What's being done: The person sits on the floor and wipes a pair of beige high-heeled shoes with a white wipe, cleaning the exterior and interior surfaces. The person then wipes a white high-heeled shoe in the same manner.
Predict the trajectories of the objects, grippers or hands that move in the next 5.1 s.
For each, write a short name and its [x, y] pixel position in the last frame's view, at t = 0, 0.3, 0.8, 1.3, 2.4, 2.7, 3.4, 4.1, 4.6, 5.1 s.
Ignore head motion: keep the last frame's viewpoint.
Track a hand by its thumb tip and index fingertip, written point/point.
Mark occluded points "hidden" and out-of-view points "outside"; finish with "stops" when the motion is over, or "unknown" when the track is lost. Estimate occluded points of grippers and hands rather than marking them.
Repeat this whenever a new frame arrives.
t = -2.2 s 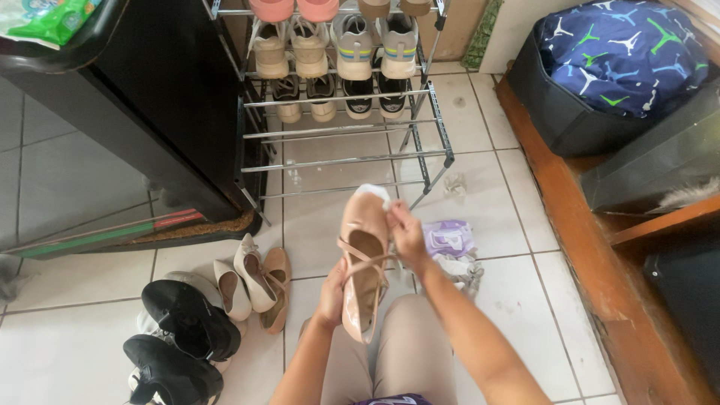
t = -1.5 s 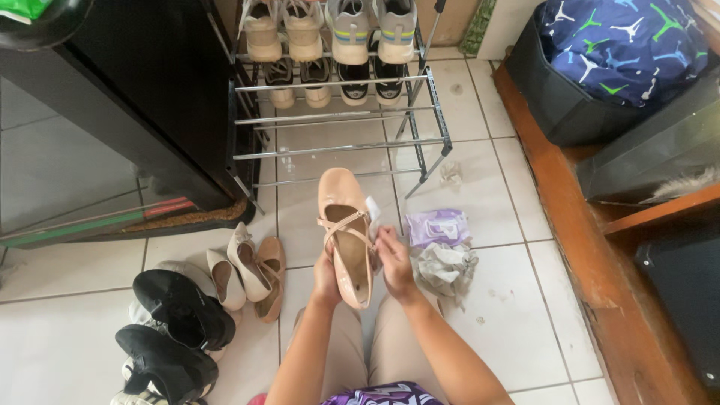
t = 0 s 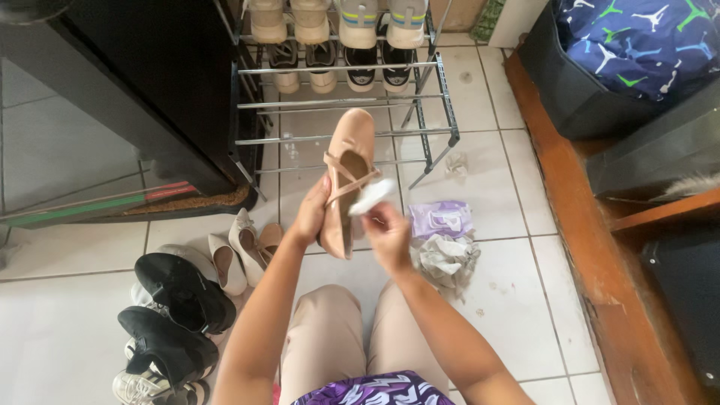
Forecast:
beige cross-strap shoe: [348, 182] [358, 201] [347, 203] [351, 216] [339, 206] [358, 215] [343, 206] [327, 203] [316, 195] [320, 209]
white wet wipe: [372, 196] [368, 200] [362, 207] [355, 214] [348, 220] hidden hidden [381, 215] [337, 223] [381, 225]
left hand: [326, 178]/[339, 167] [341, 195]/[354, 181] [326, 200]/[341, 190] [331, 213]/[352, 208] [321, 211]/[341, 205] [340, 215]/[357, 207] [326, 206]/[337, 196] [313, 204]/[302, 189] [316, 204]/[290, 197] [305, 210]/[326, 193]
right hand: [363, 218]/[366, 209] [353, 260]/[346, 257] [360, 246]/[358, 236] [347, 239]/[346, 214] [343, 251]/[335, 233] [346, 202]/[353, 228] [355, 280]/[357, 273] [405, 206]/[396, 202] [357, 249]/[348, 238] [395, 235]/[391, 224]

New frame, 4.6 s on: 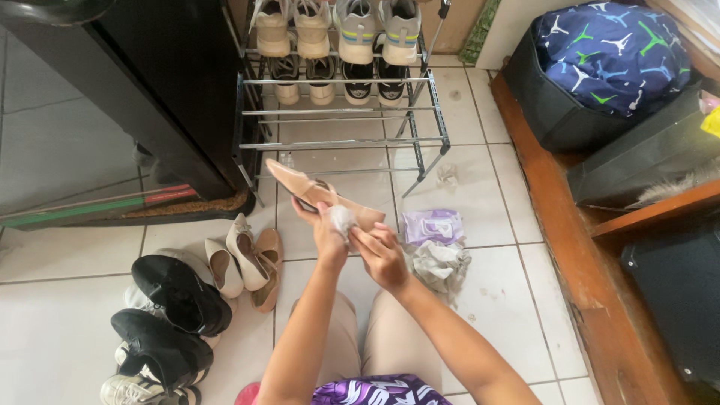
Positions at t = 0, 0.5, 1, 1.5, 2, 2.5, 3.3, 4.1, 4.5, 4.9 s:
beige cross-strap shoe: [319, 197] [324, 209] [335, 216] [344, 230] [373, 254] [361, 245] [366, 245] [362, 236] [369, 254] [354, 243]
white wet wipe: [341, 220] [381, 224] [368, 231] [387, 216] [407, 173] [376, 192] [390, 175] [409, 195] [381, 158] [378, 172]
left hand: [320, 204]/[295, 199] [309, 210]/[330, 195] [328, 221]/[349, 208] [334, 233]/[359, 225] [360, 245]/[368, 229] [358, 237]/[358, 211] [354, 250]/[358, 224] [346, 237]/[360, 221] [351, 244]/[365, 231] [342, 243]/[370, 242]
right hand: [359, 245]/[351, 234] [395, 234]/[391, 222] [368, 246]/[366, 245] [392, 230]/[390, 212] [413, 188]/[403, 176] [383, 217]/[374, 212] [408, 191]/[398, 184] [419, 188]/[421, 181] [384, 178]/[378, 171] [389, 166]/[379, 159]

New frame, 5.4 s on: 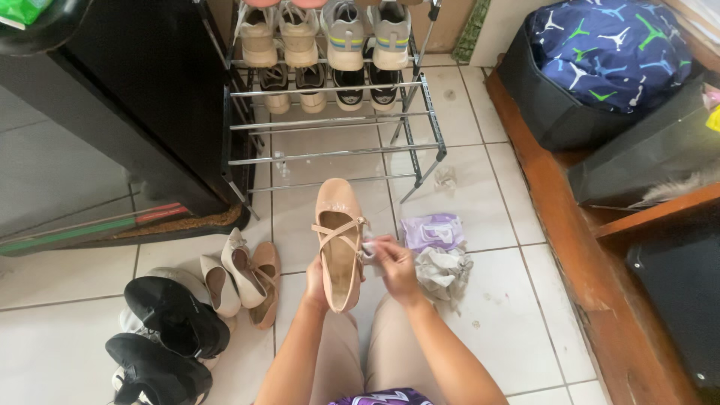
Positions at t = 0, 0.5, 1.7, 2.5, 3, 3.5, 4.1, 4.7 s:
beige cross-strap shoe: [339, 243] [343, 234] [428, 221] [410, 111] stops
left hand: [327, 245]/[354, 242] [330, 238]/[349, 233] [427, 270]/[422, 242] [398, 130]/[403, 122] [384, 154]/[384, 141] [342, 255]/[350, 255] [372, 218]/[375, 217] [431, 256]/[426, 235]
right hand: [377, 248]/[368, 244] [376, 260]/[371, 256] [466, 225]/[455, 216] [435, 123]/[434, 118] [424, 149]/[433, 132] [362, 246]/[372, 234] [398, 248]/[394, 245] [438, 232]/[442, 232]

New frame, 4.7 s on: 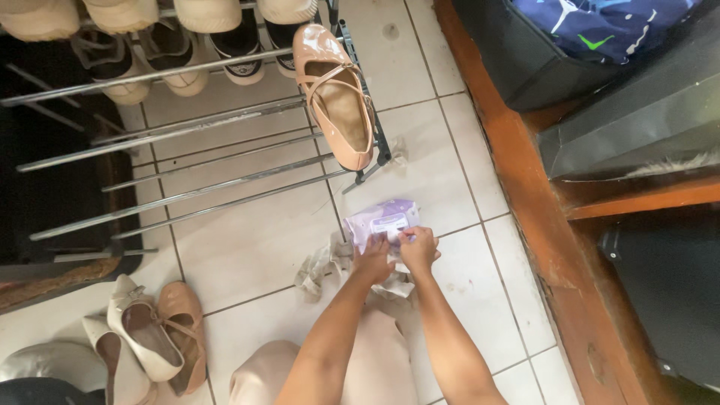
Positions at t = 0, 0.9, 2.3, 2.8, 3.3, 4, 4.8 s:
beige cross-strap shoe: [183, 336] [183, 336] [183, 336] [187, 317] [217, 308] [202, 357] outside
white wet wipe: [396, 235] [416, 249] [197, 311] [213, 316] [228, 321] [261, 371] outside
left hand: [393, 265]/[385, 236] [393, 267]/[384, 235] [214, 332]/[206, 313] [169, 381]/[174, 368] [205, 349]/[213, 333] [152, 356]/[201, 315] [181, 401]/[218, 332]
right hand: [400, 236]/[404, 235] [445, 269]/[448, 268] [218, 325]/[215, 303] [201, 343]/[204, 322] [223, 325]/[228, 309] [259, 368]/[260, 344] outside

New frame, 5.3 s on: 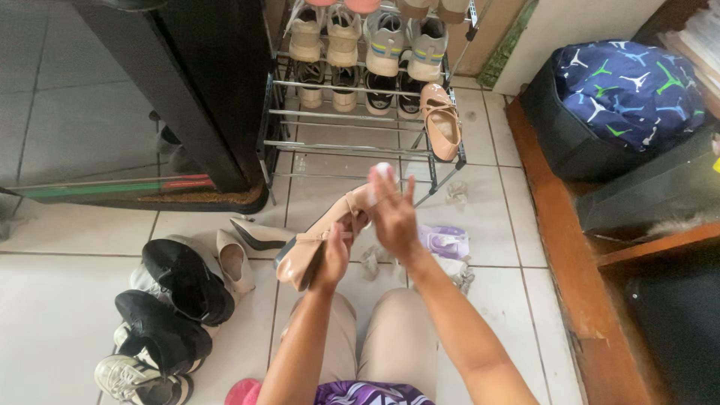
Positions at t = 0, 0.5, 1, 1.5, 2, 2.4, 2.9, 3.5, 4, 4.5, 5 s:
beige cross-strap shoe: [326, 234] [332, 233] [337, 228] [340, 233] [350, 221] [361, 213] [365, 211] [366, 225] [347, 245] [345, 244] [354, 240]
white wet wipe: [379, 180] [370, 192] [377, 190] [378, 195] [371, 199] [390, 227] [391, 219] [387, 207] [387, 200] [379, 207] [355, 224]
left hand: [336, 221]/[358, 203] [329, 217]/[358, 199] [326, 215]/[357, 200] [326, 217]/[369, 203] [299, 216]/[351, 197] [307, 215]/[349, 202] [315, 208]/[364, 186] [338, 215]/[386, 202] [393, 247]/[395, 213] [396, 261]/[389, 218] [389, 254]/[390, 214]
right hand: [369, 200]/[373, 173] [361, 214]/[370, 185] [374, 210]/[379, 181] [384, 197]/[374, 179] [373, 238]/[379, 207] [375, 254]/[378, 229] [386, 239]/[390, 229] [380, 218]/[377, 209] [389, 216]/[386, 204] [394, 223]/[379, 219] [379, 241]/[366, 234]

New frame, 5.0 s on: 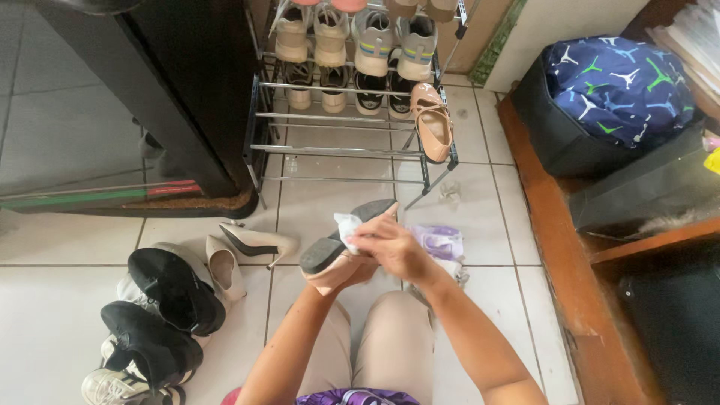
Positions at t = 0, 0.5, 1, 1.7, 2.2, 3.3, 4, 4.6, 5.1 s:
beige cross-strap shoe: [347, 245] [332, 250] [341, 225] [335, 222] [342, 218] [356, 221] [334, 200] [325, 202] [341, 203]
white wet wipe: [348, 228] [378, 202] [374, 222] [359, 243] [361, 262] [386, 231] [372, 287] [354, 251] [352, 231]
left hand: [382, 257]/[383, 217] [375, 270]/[377, 221] [327, 225]/[344, 207] [298, 218]/[324, 205] [304, 215]/[333, 199] [320, 229]/[336, 219] [316, 208]/[323, 194] [324, 217]/[313, 202] [332, 221]/[326, 208]
right hand: [372, 245]/[359, 239] [396, 213]/[383, 204] [377, 234]/[376, 226] [360, 257]/[358, 249] [359, 279]/[363, 263] [378, 236]/[375, 228] [385, 284]/[382, 275] [353, 277]/[351, 259] [343, 271]/[349, 240]

